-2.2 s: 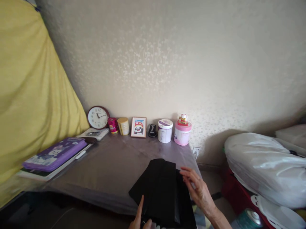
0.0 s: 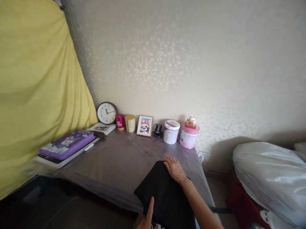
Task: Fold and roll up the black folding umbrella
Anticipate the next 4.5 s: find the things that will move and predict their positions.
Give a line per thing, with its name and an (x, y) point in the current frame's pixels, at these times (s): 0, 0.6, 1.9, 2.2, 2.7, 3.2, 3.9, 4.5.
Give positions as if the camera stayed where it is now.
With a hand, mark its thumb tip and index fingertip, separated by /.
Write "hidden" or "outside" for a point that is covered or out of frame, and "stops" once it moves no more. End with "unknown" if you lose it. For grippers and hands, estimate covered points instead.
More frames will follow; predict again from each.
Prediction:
right hand: (165, 162)/(163, 159) (169, 160)/(166, 158) (188, 196)/(184, 196) (170, 177)/(165, 176) (155, 177)/(150, 173) (154, 176)/(148, 172) (158, 185)/(153, 182) (164, 166)/(161, 164)

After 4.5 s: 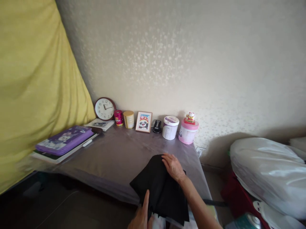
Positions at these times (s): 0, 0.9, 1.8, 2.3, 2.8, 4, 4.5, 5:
left hand: (149, 215)/(146, 191) (146, 216)/(145, 192) (148, 212)/(145, 190) (149, 208)/(146, 188) (149, 213)/(145, 189) (148, 214)/(145, 189) (148, 215)/(145, 193) (147, 211)/(145, 190)
right hand: (163, 161)/(160, 159) (189, 198)/(180, 191) (182, 191)/(175, 187) (158, 167)/(153, 165) (149, 169)/(146, 168) (162, 155)/(160, 153) (138, 186)/(138, 189) (178, 169)/(172, 166)

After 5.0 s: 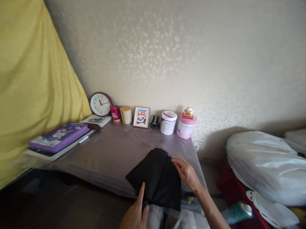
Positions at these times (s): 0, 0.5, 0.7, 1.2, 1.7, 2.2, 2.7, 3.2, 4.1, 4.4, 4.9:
right hand: (175, 164)/(170, 161) (185, 186)/(176, 179) (183, 188)/(173, 184) (169, 171)/(162, 169) (149, 165)/(145, 164) (146, 166)/(144, 167) (148, 172)/(144, 168) (159, 151)/(157, 147) (178, 166)/(174, 164) (182, 174)/(178, 171) (182, 178)/(175, 173)

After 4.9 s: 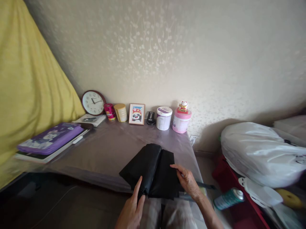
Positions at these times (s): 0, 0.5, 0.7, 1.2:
left hand: (145, 193)/(140, 178) (143, 196)/(143, 178) (143, 200)/(144, 178) (143, 203)/(152, 184)
right hand: (178, 170)/(171, 166) (165, 165)/(162, 159) (154, 166)/(153, 158) (147, 163)/(158, 153)

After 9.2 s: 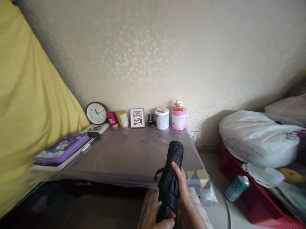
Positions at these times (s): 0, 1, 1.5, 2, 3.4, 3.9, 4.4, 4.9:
black folding umbrella: (171, 178) (170, 182) (170, 183) (169, 182) (154, 178) (153, 174) (153, 173) (156, 173)
right hand: (173, 163)/(170, 163) (172, 163)/(170, 163) (172, 163)/(169, 165) (169, 165)/(170, 165) (169, 172)/(166, 168) (169, 178)/(166, 179) (170, 179)/(169, 181) (176, 176)/(174, 178)

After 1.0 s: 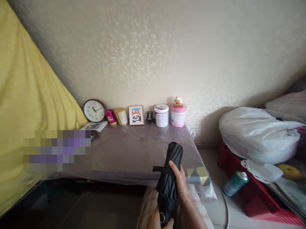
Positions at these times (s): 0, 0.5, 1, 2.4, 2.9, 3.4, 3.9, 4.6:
black folding umbrella: (169, 180) (169, 181) (168, 180) (153, 176) (152, 172) (152, 172) (155, 171) (159, 174)
right hand: (171, 161)/(169, 161) (172, 161)/(168, 162) (169, 163)/(169, 162) (168, 170)/(165, 166) (168, 176)/(166, 177) (169, 177)/(168, 179) (176, 174)/(173, 176) (167, 177)/(161, 177)

